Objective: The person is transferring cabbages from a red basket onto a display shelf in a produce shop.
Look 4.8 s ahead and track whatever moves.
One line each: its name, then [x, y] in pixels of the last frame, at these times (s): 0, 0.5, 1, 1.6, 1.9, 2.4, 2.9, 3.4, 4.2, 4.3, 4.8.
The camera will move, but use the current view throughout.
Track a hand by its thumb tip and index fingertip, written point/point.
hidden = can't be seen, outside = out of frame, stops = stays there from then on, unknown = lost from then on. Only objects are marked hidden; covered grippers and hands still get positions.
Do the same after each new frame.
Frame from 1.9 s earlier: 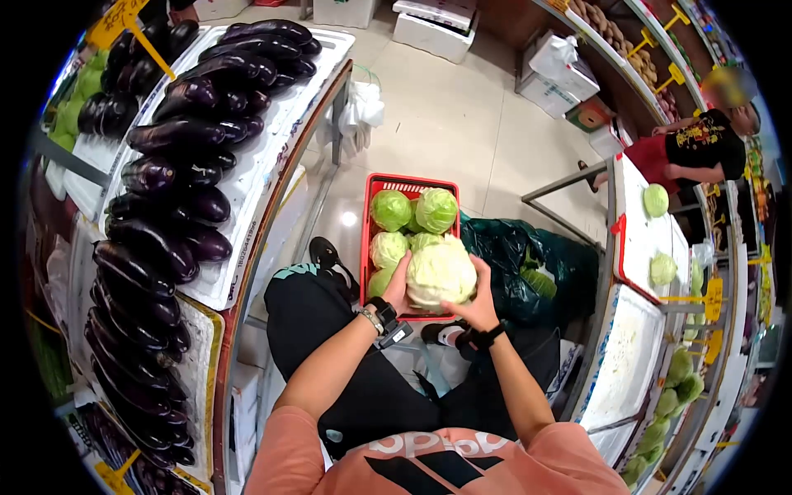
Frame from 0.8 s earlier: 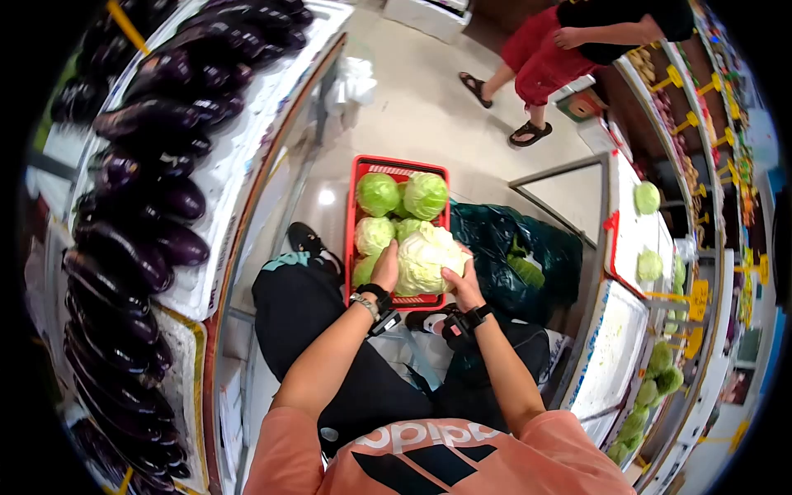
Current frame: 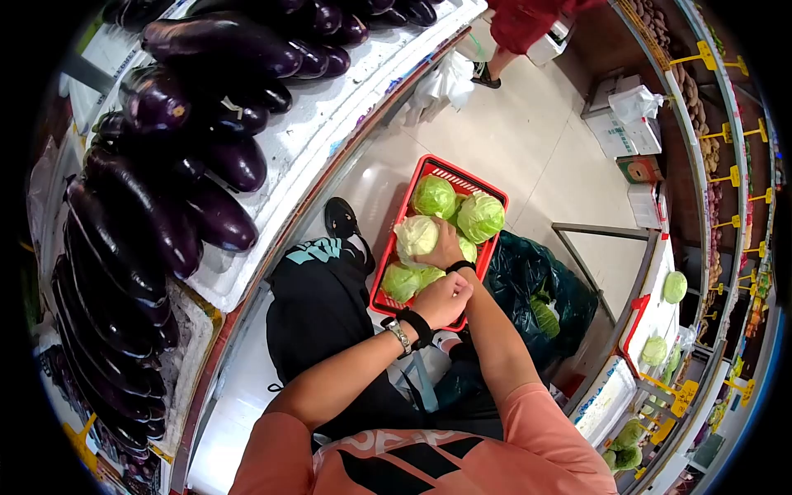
smooth light green cabbage: [674, 287] [674, 287] [674, 287] [671, 285] [684, 292] [711, 318] [577, 352] [482, 308] [447, 306] [448, 302] [450, 298]
left hand: [469, 287]/[462, 288] [464, 291]/[458, 286] [454, 278]/[445, 278] [444, 273]/[432, 245] [435, 274]/[423, 245] [442, 287]/[431, 275] [424, 274]/[423, 276] [446, 289]/[437, 291] [433, 296]/[427, 292] [431, 292]/[422, 291] [426, 282]/[416, 282]
right hand: [413, 257]/[433, 216] [442, 262]/[466, 225] [707, 312]/[710, 313] [668, 283]/[683, 286] [686, 289]/[688, 295] [713, 342]/[710, 323] [593, 384]/[580, 348] [472, 324]/[505, 309] [436, 333]/[472, 306] [432, 334]/[472, 303] [446, 317]/[480, 301]

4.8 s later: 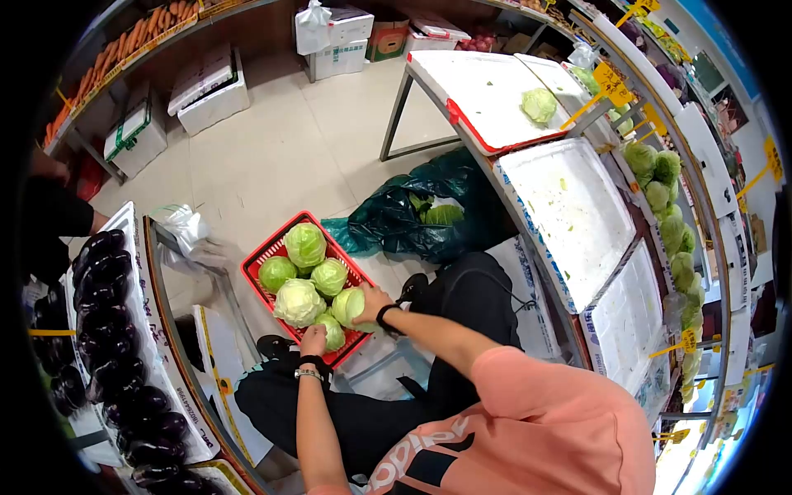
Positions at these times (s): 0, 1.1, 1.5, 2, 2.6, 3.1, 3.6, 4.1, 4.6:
large pale cabbage: [298, 302] [298, 302] [298, 302] [298, 302] [298, 302] [294, 304] [296, 304] [322, 291] [343, 290]
smooth light green cabbage: [353, 307] [592, 158] [575, 156] stops
left hand: [320, 323]/[322, 328] [311, 334]/[316, 340] [310, 339]/[313, 342] [309, 327]/[312, 336] [310, 320]/[315, 320] [297, 329]/[298, 330] [296, 333]/[296, 332] [298, 340]/[295, 337] [301, 324]/[307, 313]
right hand: [353, 323]/[362, 285] [582, 151]/[603, 143] [567, 151]/[586, 142] [571, 120]/[583, 117] [254, 259]/[223, 224] [302, 329]/[269, 302] [301, 321]/[274, 299] [316, 290]/[312, 276] [358, 296]/[339, 280]

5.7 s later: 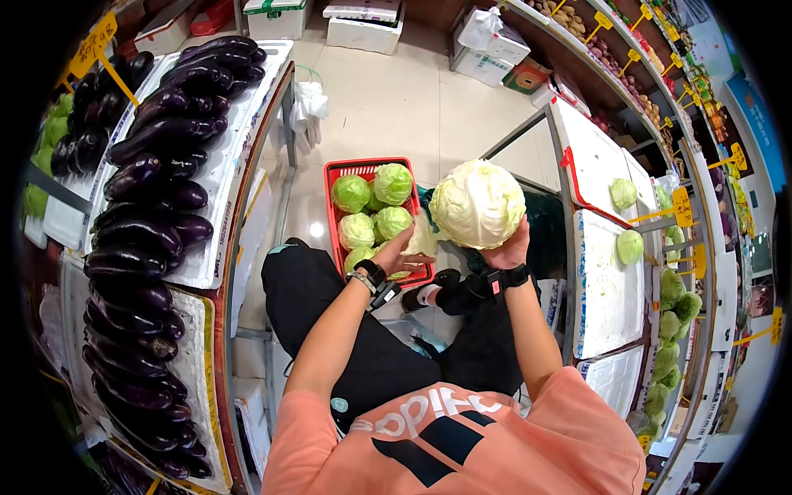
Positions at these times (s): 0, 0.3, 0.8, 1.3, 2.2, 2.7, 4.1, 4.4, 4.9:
large pale cabbage: [478, 204] [472, 210] [459, 222] [426, 233] [435, 235] [395, 231] [412, 234] [417, 233] [545, 192]
left hand: [413, 227]/[427, 237] [406, 220]/[421, 224] [415, 226]/[424, 231] [389, 214]/[424, 217] [401, 217]/[419, 220] [364, 206]/[397, 205] [384, 215]/[410, 208] [399, 217]/[421, 218] [395, 220]/[407, 230]
right hand: [525, 215]/[493, 193] [511, 221]/[486, 202] [470, 244]/[482, 201] [442, 251]/[455, 199] [452, 241]/[462, 218] [440, 244]/[449, 215] [415, 271]/[391, 214] [434, 261]/[419, 212] [545, 212]/[561, 162]

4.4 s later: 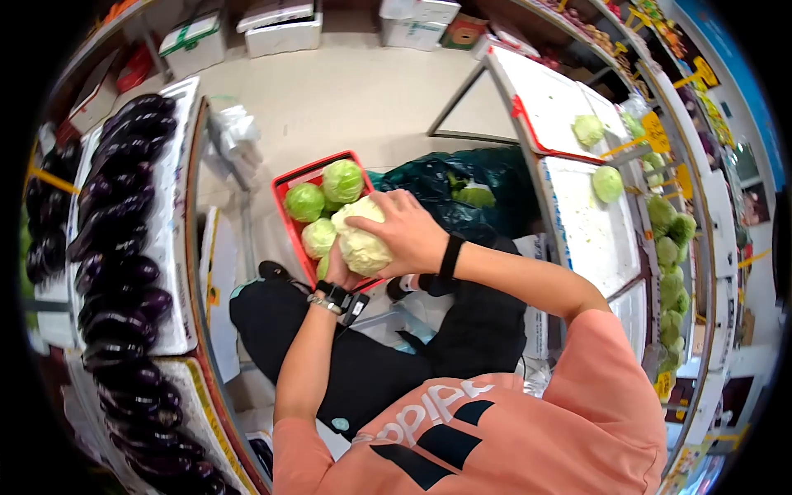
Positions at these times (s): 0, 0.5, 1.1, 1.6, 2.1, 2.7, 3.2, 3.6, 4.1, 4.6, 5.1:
large pale cabbage: [366, 235] [492, 158] [601, 158] [594, 180] stops
large leafy green cabbage: [343, 181] [343, 181] [343, 181] [343, 181] [343, 181] [343, 181] [340, 180] [343, 184] [358, 180] [528, 185] [579, 183]
left hand: [344, 224]/[369, 217] [343, 225]/[361, 230] [346, 234]/[356, 240] [346, 240]/[354, 247] [343, 242]/[351, 249] [356, 249]/[350, 260] [348, 246]/[342, 250] [340, 242]/[337, 247] [348, 236]/[339, 234] [352, 258]/[347, 262] [343, 262]/[339, 265]
right hand: [384, 265]/[352, 221] [493, 182]/[499, 120] [595, 156]/[613, 137] [588, 174]/[607, 165] [590, 172]/[610, 167] [467, 107]/[458, 60] [340, 186]/[329, 151] [330, 187]/[340, 158] [371, 160]/[365, 157] [553, 192]/[560, 165] [579, 178]/[600, 166]

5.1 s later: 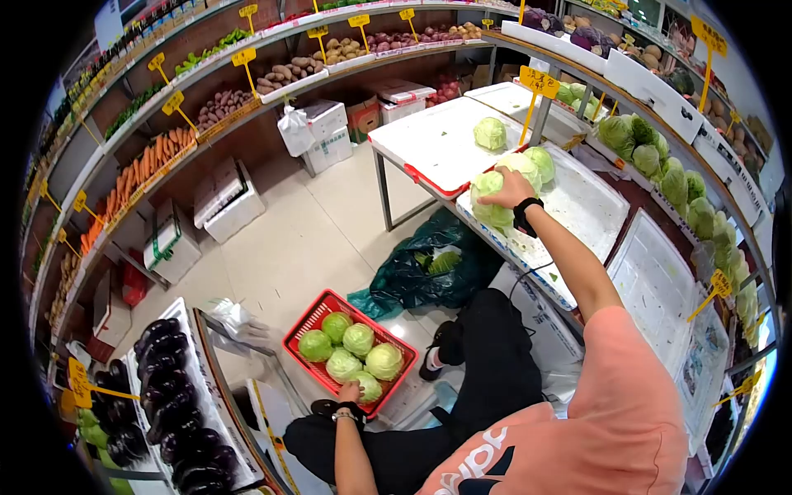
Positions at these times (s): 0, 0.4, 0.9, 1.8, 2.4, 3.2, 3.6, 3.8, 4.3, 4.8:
left hand: [358, 379]/[358, 382] [357, 380]/[359, 383] [362, 379]/[363, 384] [337, 397]/[342, 401] [341, 397]/[346, 401] [348, 393]/[353, 394] [351, 392]/[356, 393] [354, 390]/[357, 392] [353, 381]/[359, 385] [309, 339]/[313, 342]
right hand: [483, 200]/[499, 170] [479, 198]/[496, 168] [483, 201]/[498, 171] [526, 159]/[540, 149] [539, 163]/[559, 147] [517, 174]/[518, 149] [515, 165]/[524, 137] [497, 204]/[486, 167] [497, 208]/[478, 171] [471, 311]/[463, 285]

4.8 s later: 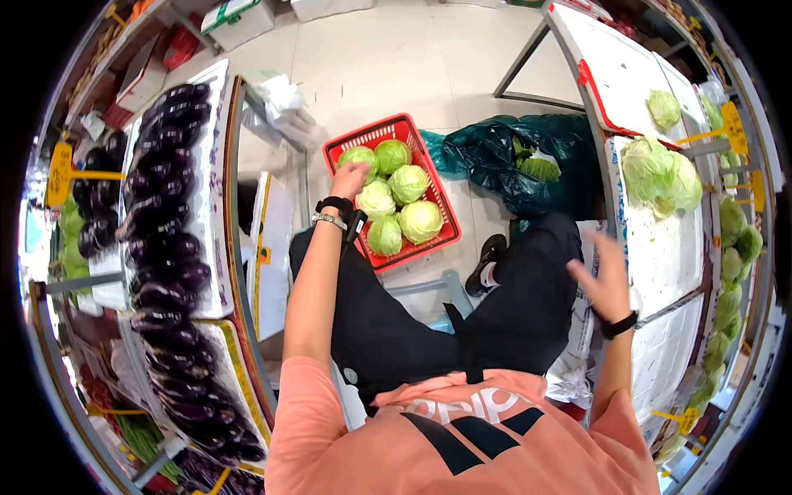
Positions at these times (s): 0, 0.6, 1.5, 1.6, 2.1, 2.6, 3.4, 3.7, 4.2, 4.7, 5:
small light green cabbage: [408, 183] [408, 183] [408, 183] [408, 182] [412, 182] [456, 125] [654, 112] stops
left hand: [366, 163]/[367, 166] [340, 205]/[338, 207] [397, 202]/[376, 184] [406, 197]/[388, 174] [424, 195]/[417, 162] [468, 129]/[458, 107] [662, 127]/[664, 93] [666, 128]/[659, 84] [470, 149]/[469, 138] [415, 231]/[408, 203] [432, 235]/[425, 201]
right hand: [578, 267]/[591, 236] [523, 343]/[550, 298] [542, 368]/[573, 334] [546, 365]/[576, 331] [550, 349]/[582, 319] [545, 353]/[577, 321] [563, 364]/[590, 343] [579, 367]/[600, 350] [552, 373]/[550, 389] [542, 361]/[541, 388] [544, 358]/[544, 387]

